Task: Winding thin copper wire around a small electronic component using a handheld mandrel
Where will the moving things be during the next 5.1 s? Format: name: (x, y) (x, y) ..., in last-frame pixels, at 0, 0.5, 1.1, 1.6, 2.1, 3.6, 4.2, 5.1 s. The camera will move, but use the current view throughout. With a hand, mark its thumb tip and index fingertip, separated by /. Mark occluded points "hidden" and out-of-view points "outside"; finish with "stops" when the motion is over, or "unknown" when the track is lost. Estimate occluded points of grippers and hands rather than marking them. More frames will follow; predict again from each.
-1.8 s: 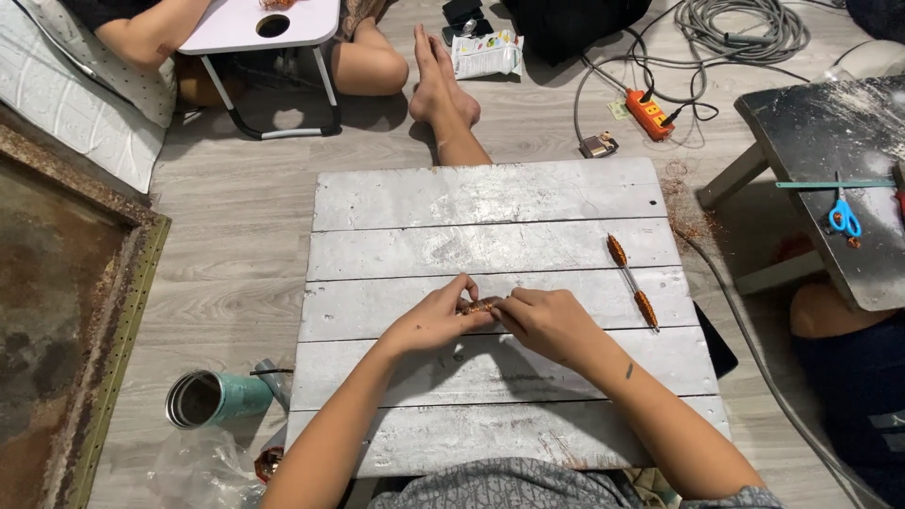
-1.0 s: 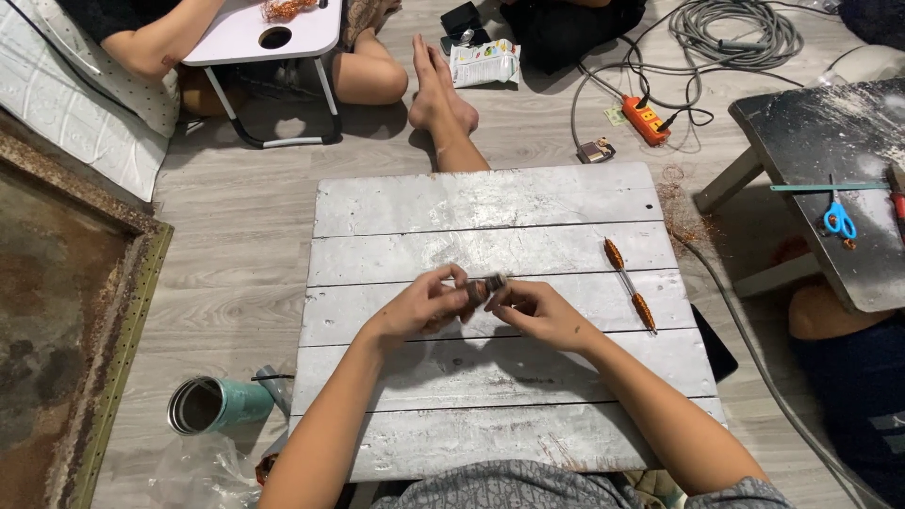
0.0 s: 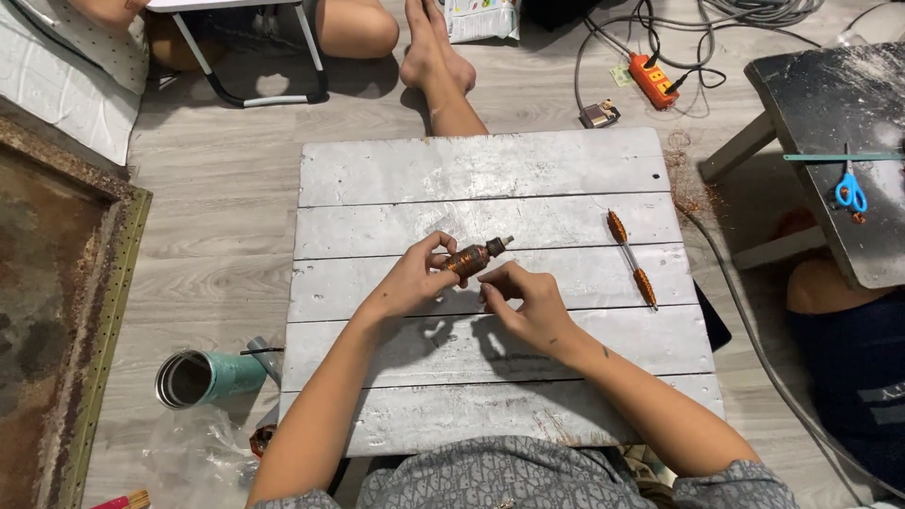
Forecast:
small copper-wound motor armature: (470, 260) (484, 320) (468, 252) (477, 323) (473, 258) (481, 279) (477, 251) (489, 311)
left hand: (461, 279)/(456, 252) (467, 324)/(479, 306) (456, 269)/(453, 248) (463, 326)/(471, 311) (473, 268)/(460, 256) (495, 297)/(476, 281) (476, 246)/(465, 247) (493, 317)/(477, 303)
right hand: (484, 285)/(480, 281) (502, 273)/(502, 276) (490, 284)/(481, 290) (502, 276)/(501, 285) (489, 286)/(486, 288) (503, 282)/(500, 280) (502, 284)/(494, 291) (497, 287)/(497, 288)

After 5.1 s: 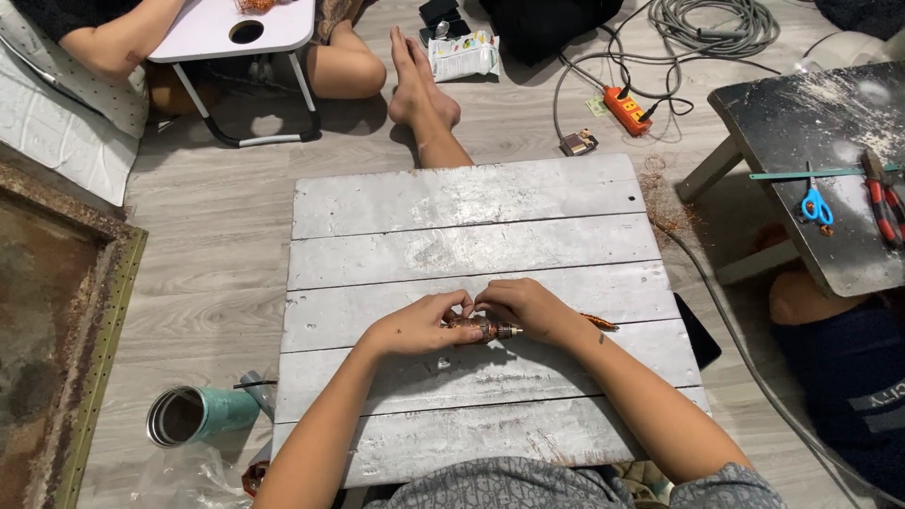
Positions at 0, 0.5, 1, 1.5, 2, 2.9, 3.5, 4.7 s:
small copper-wound motor armature: (474, 328) (468, 322) (472, 302) (463, 287) (463, 268) (378, 226) (347, 220) (311, 215)
pen-shaped mandrel wrapped with copper wire: (591, 320) (591, 320) (591, 320) (552, 313) (525, 309) (526, 279) (539, 265) (559, 254)
left hand: (477, 334)/(462, 321) (477, 333)/(468, 325) (465, 317)/(452, 297) (473, 297)/(466, 286) (472, 273)/(472, 282) (371, 222)/(390, 229) (338, 214)/(360, 216) (298, 208)/(321, 208)
right hand: (481, 305)/(480, 306) (484, 300)/(482, 306) (481, 308)/(474, 303) (484, 299)/(480, 293) (497, 330)/(498, 290) (514, 275)/(518, 272) (524, 262)/(528, 253) (558, 221)/(543, 227)

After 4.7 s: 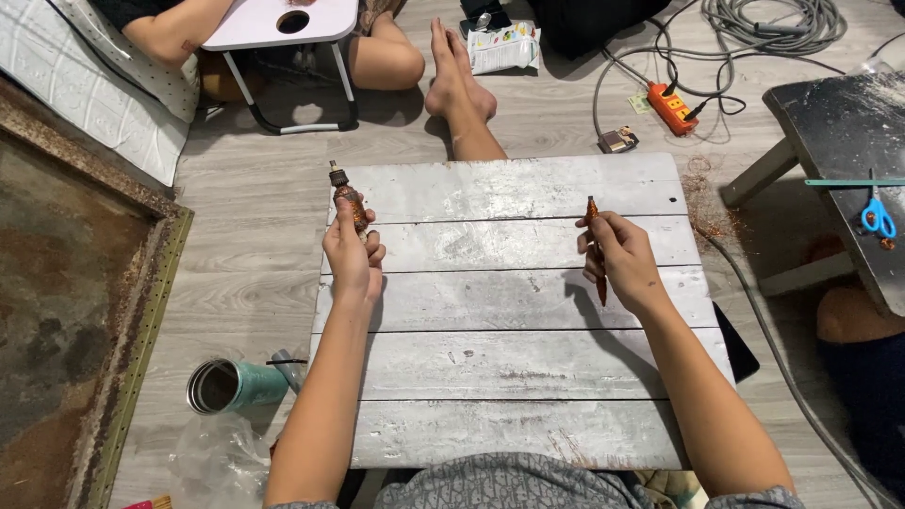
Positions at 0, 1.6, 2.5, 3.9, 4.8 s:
small copper-wound motor armature: (349, 204) (321, 201) (438, 229) (508, 320) (494, 288)
pen-shaped mandrel wrapped with copper wire: (597, 252) (626, 239) (655, 269) stops
left hand: (338, 196)/(359, 197) (306, 196)/(329, 197) (449, 232)/(449, 231) (517, 335)/(503, 311) (507, 299)/(493, 313)
right hand: (596, 219)/(579, 225) (627, 207)/(610, 209) (555, 254)/(553, 220) (531, 288)/(529, 292) (530, 292)/(519, 290)

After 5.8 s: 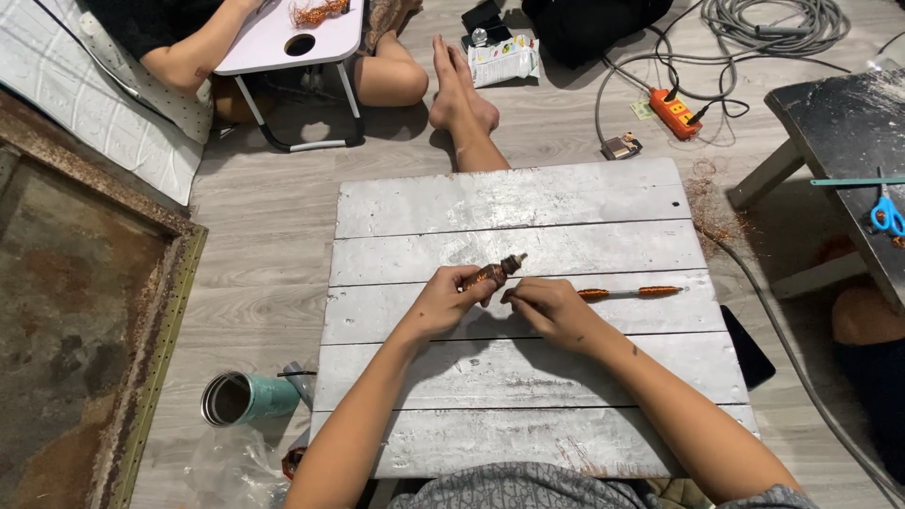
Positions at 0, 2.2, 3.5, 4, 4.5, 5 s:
small copper-wound motor armature: (486, 277) (488, 281) (390, 226) (356, 219) (337, 219) (330, 228)
pen-shaped mandrel wrapped with copper wire: (625, 294) (625, 294) (582, 249) (612, 240) (637, 239) (653, 243)
left hand: (500, 285)/(486, 305) (499, 289)/(485, 309) (389, 221)/(405, 230) (351, 213)/(370, 221) (331, 212)/(349, 221) (324, 218)/(343, 228)
right hand: (516, 300)/(509, 307) (507, 305)/(501, 297) (575, 238)/(569, 240) (602, 221)/(600, 230) (636, 208)/(635, 212) (651, 208)/(636, 215)

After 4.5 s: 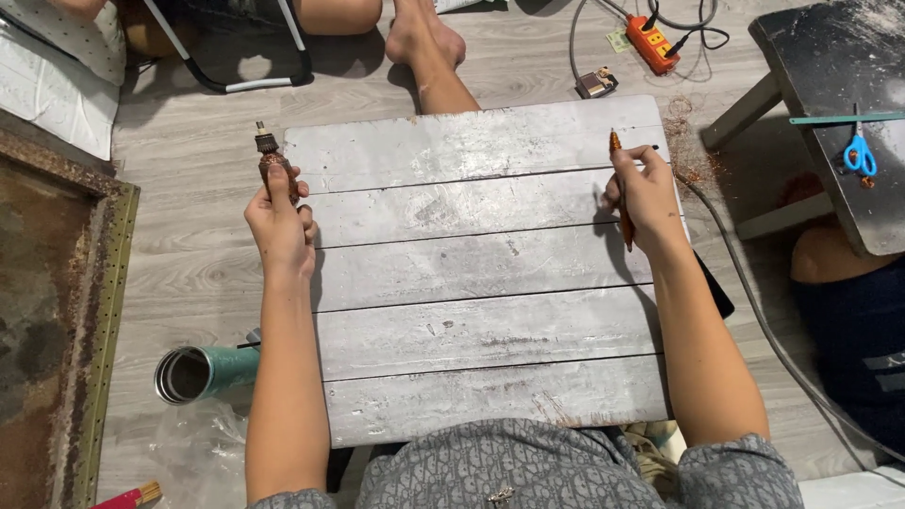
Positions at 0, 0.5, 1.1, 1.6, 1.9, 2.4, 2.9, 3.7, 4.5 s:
small copper-wound motor armature: (277, 171) (271, 182) (357, 194) (444, 231) (464, 299) (446, 234) (469, 273) (454, 241) (464, 221)
pen-shaped mandrel wrapped with copper wire: (621, 189) (635, 193) (627, 215) stops
left hand: (268, 164)/(293, 173) (262, 170)/(287, 181) (376, 193)/(378, 218) (459, 242)/(448, 261) (472, 309)/(453, 314) (450, 246)/(436, 265) (467, 282)/(449, 295) (456, 254)/(439, 270) (470, 238)/(456, 243)
right hand: (618, 152)/(616, 157) (633, 152)/(616, 161) (569, 185)/(579, 149) (469, 260)/(491, 283) (486, 257)/(482, 265) (473, 264)/(470, 273) (481, 242)/(482, 250) (474, 262)/(477, 274) (485, 246)/(484, 254)

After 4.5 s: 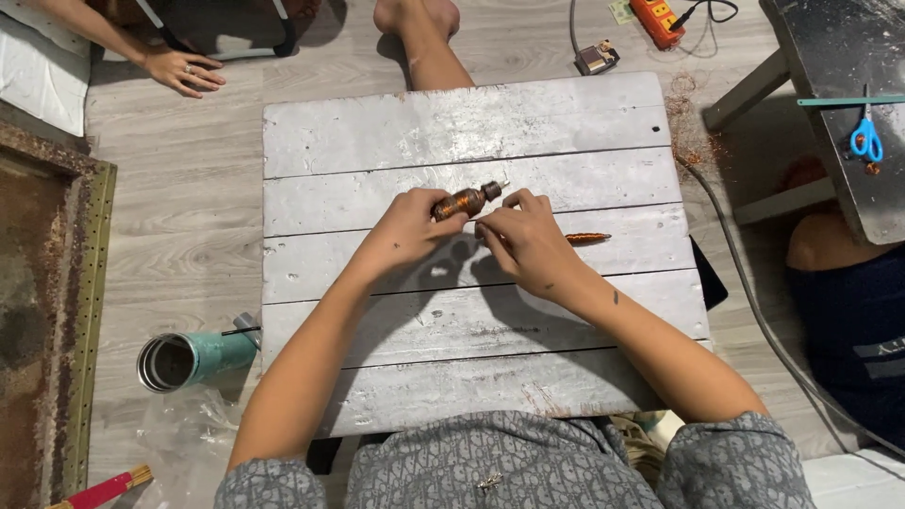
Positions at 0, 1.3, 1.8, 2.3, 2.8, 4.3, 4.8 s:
small copper-wound motor armature: (462, 204) (455, 220) (454, 207) (416, 180) (374, 156) (203, 145) (216, 138)
pen-shaped mandrel wrapped with copper wire: (559, 240) (559, 240) (559, 240) (537, 180) (549, 180) (613, 183) (619, 185)
left hand: (468, 223)/(453, 227) (472, 258)/(454, 264) (468, 220)/(458, 228) (431, 187)/(428, 211) (378, 157)/(392, 174) (194, 139)/(223, 145) (213, 135)/(240, 146)
right hand: (484, 231)/(483, 239) (486, 235)/(480, 226) (513, 226)/(497, 197) (537, 181)/(524, 174) (541, 177)/(536, 165) (587, 184)/(583, 176) (594, 175)/(597, 167)

